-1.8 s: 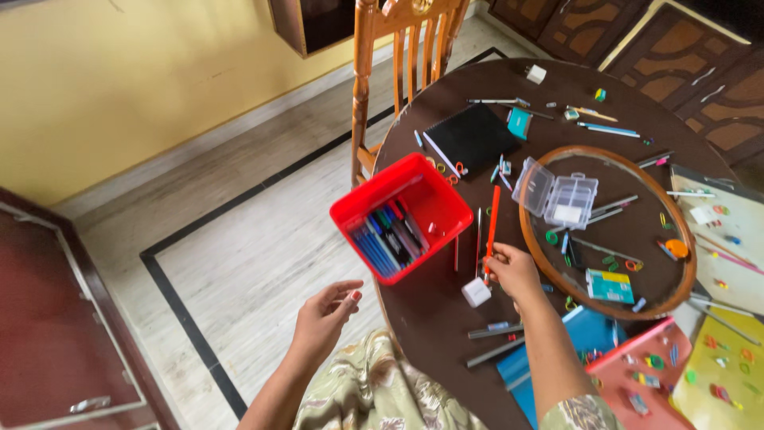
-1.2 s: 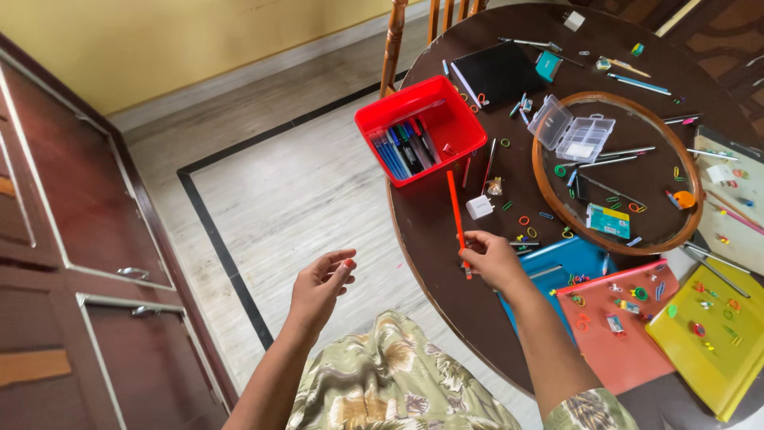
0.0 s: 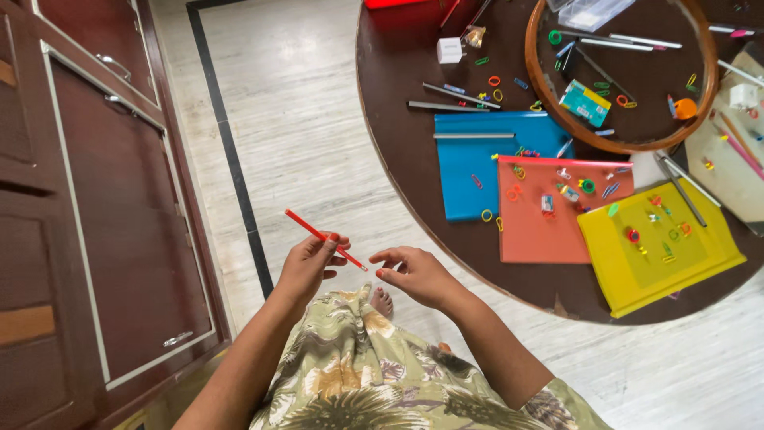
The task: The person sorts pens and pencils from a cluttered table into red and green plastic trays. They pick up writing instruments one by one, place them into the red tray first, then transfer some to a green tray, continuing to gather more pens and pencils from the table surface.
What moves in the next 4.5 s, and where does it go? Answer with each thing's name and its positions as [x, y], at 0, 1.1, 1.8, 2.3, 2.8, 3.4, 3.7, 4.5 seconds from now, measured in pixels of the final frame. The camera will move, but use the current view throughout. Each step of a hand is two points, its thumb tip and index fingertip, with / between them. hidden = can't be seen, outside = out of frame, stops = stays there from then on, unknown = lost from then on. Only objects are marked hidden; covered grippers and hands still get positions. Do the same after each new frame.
red pencil: [326, 240] [292, 362] [284, 375] [282, 367] [303, 336] [343, 258] [356, 218] [302, 133]
green plastic tray: hidden outside outside outside outside [721, 326] [547, 183] [373, 66]
left hand: [333, 236]/[345, 243] [304, 364]/[315, 357] [297, 378]/[309, 370] [295, 370]/[303, 365] [314, 338]/[324, 334] [351, 253]/[362, 257] [358, 200]/[367, 223] [327, 139]/[289, 106]
right hand: [380, 276]/[371, 261] outside outside outside outside [627, 358]/[616, 344] [533, 290]/[525, 289] [393, 197]/[382, 197]

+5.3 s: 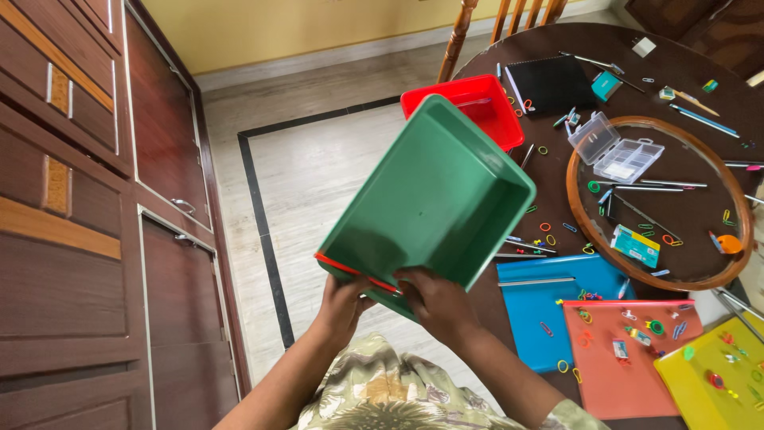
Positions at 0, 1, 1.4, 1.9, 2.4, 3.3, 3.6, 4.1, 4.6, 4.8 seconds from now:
red pencil: [357, 274] [353, 267] [362, 277] [370, 305] [388, 303] [419, 308] [428, 310] [427, 304] [401, 310] [394, 311]
green plastic tray: [427, 208] [404, 196] [398, 203] [386, 231] [407, 230] [456, 236] [482, 243] [491, 239] [427, 232] [417, 233]
silver-gray pencil: [536, 282] [536, 282] [536, 282] [536, 282] [534, 290] [461, 271] [448, 291] [439, 303] [409, 306] [402, 306]
black and gray striped pencil: [528, 246] [528, 246] [528, 246] [528, 246] [528, 246] [528, 246] [528, 246] [528, 246] [528, 246] [504, 244]
left hand: [371, 277]/[368, 259] [337, 257]/[342, 248] [338, 268]/[345, 261] [345, 300]/[355, 293] [365, 299]/[373, 289] [407, 309]/[403, 292] [426, 316]/[413, 288] [431, 316]/[425, 292] [386, 321]/[383, 298] [381, 323]/[377, 302]
right hand: [406, 289]/[399, 276] [408, 302]/[387, 291] [492, 309]/[477, 294] [539, 304]/[533, 291] [535, 306]/[526, 291] [470, 287]/[463, 274] [454, 301]/[447, 290] [458, 316]/[451, 307] [535, 247]/[532, 242] [516, 248]/[512, 244]

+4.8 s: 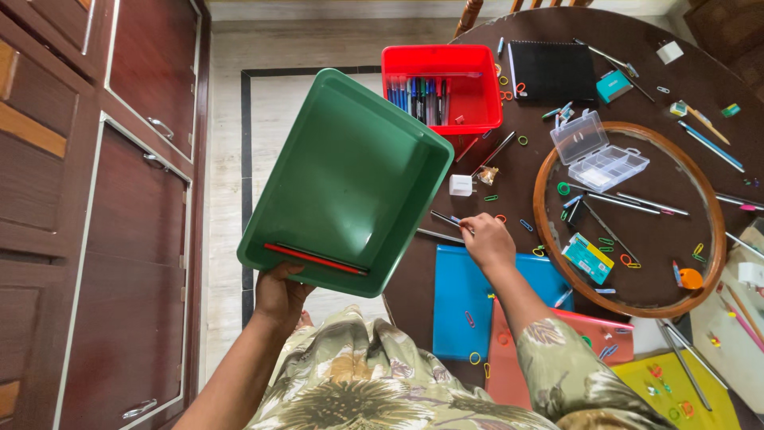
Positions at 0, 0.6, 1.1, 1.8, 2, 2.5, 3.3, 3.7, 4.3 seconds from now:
red pencil: [315, 259] [310, 268] [342, 269] [343, 274] [341, 270] [336, 270] [329, 266] [330, 264] [306, 270]
green plastic tray: [346, 183] [339, 197] [378, 198] [399, 212] [401, 211] [384, 203] [376, 198] [376, 194] [323, 196]
silver-gray pencil: [321, 256] [316, 264] [346, 266] hidden hidden hidden hidden hidden hidden
black and gray striped pencil: [452, 222] [444, 209] [392, 224] [347, 259] [347, 261] [343, 266] [339, 261] [338, 259] [313, 264]
left hand: [297, 267]/[300, 247] [294, 269]/[299, 256] [325, 269]/[331, 253] [333, 276]/[336, 256] [334, 273]/[338, 255] [326, 271]/[327, 249] [325, 271]/[325, 249] [323, 268]/[325, 248] [290, 270]/[293, 261]
right hand: [463, 228]/[461, 225] [451, 217]/[450, 214] [391, 223]/[391, 211] [363, 277]/[360, 266] [362, 278]/[356, 260] [376, 266]/[371, 259] [371, 283]/[371, 273] [375, 281]/[371, 274] [439, 240]/[441, 228]

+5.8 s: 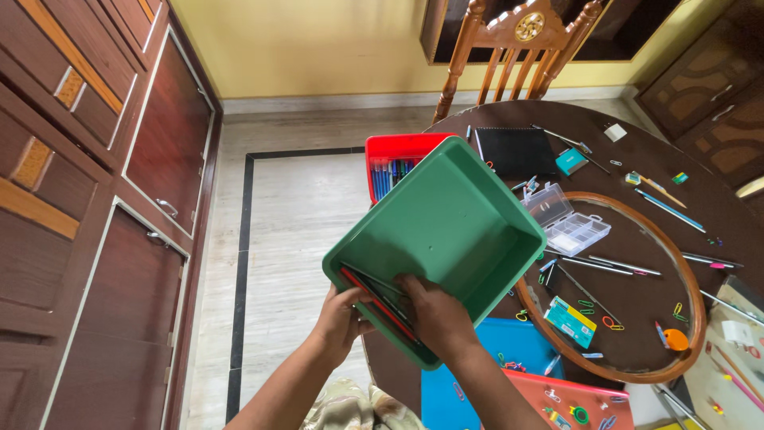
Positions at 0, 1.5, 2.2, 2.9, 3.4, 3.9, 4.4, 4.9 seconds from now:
red pencil: [378, 303] [322, 213] [331, 199] [351, 205] [352, 205] [345, 201] [315, 194] [316, 197]
green plastic tray: [434, 248] [357, 162] [373, 159] [403, 168] [405, 169] [396, 164] [354, 150] [355, 158]
black and silver striped pencil: hidden [488, 220] [529, 198] [369, 190] [360, 201] [358, 201] hidden hidden
short red and black pencil: [450, 214] [450, 214] [450, 214] hidden hidden hidden [455, 224] [483, 210]
left hand: [367, 292]/[365, 272] [305, 201]/[312, 200] [318, 183]/[322, 181] [343, 187]/[347, 179] [344, 188]/[348, 179] [335, 186]/[339, 179] [301, 181]/[303, 175] [303, 186]/[305, 181]
right hand: [405, 301]/[399, 282] [467, 234]/[472, 231] [520, 191]/[521, 190] [379, 209]/[376, 199] [372, 216]/[371, 202] [371, 205]/[380, 200] [453, 223]/[460, 224] [473, 213]/[483, 214]

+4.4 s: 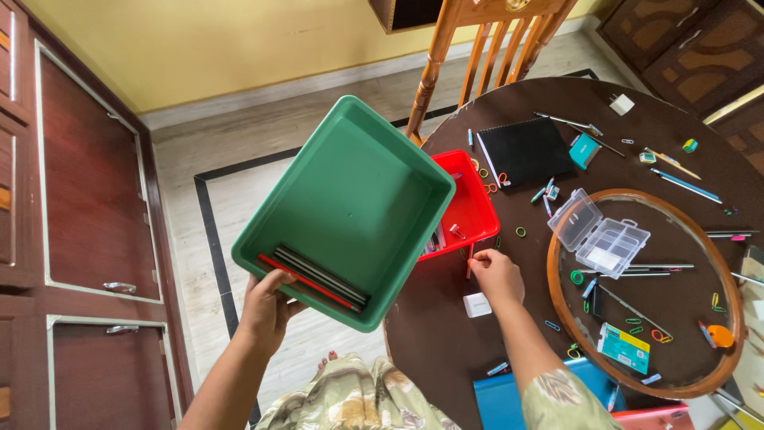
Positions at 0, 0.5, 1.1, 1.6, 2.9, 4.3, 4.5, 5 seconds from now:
red pencil: [309, 283] [310, 284] [358, 287] [377, 314] outside outside outside outside
green plastic tray: [345, 213] [346, 219] [411, 228] [421, 241] [417, 425] outside outside [594, 418]
short red and black pencil: [470, 259] [504, 243] [388, 280] hidden hidden hidden hidden hidden
left hand: [288, 274]/[286, 259] [291, 276]/[289, 263] [341, 274]/[344, 259] [356, 301]/[357, 286] outside outside outside outside
right hand: [470, 261]/[477, 258] [495, 251]/[504, 248] [397, 299]/[396, 281] [443, 355]/[437, 345] outside outside outside outside

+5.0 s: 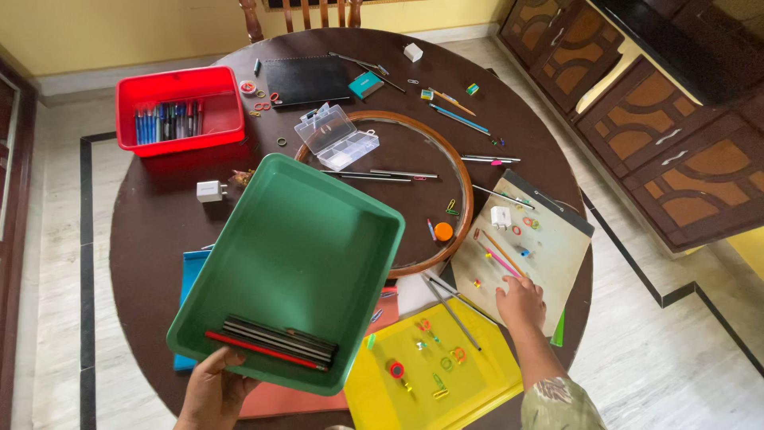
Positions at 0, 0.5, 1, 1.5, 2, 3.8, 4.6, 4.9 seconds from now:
red pencil: [266, 351] [281, 350] [314, 356] [318, 364] [291, 362] [193, 376] [258, 358] [246, 368]
green plastic tray: [286, 275] [306, 275] [351, 287] [366, 292] [345, 288] [255, 314] [313, 289] [283, 291]
pink pencil: [504, 264] [496, 270] [443, 268] [329, 338] [321, 344] [230, 360] [292, 342] [278, 347]
left hand: [237, 351]/[248, 337] [251, 351]/[262, 335] [294, 352]/[298, 331] [299, 358]/[305, 335] [273, 358]/[277, 329] unknown
right hand: [499, 291]/[505, 278] [501, 284]/[504, 273] [441, 280]/[445, 264] [350, 347]/[345, 335] [413, 325]/[435, 300] [311, 361]/[314, 348] [375, 343]/[392, 311] [429, 321]/[435, 309]

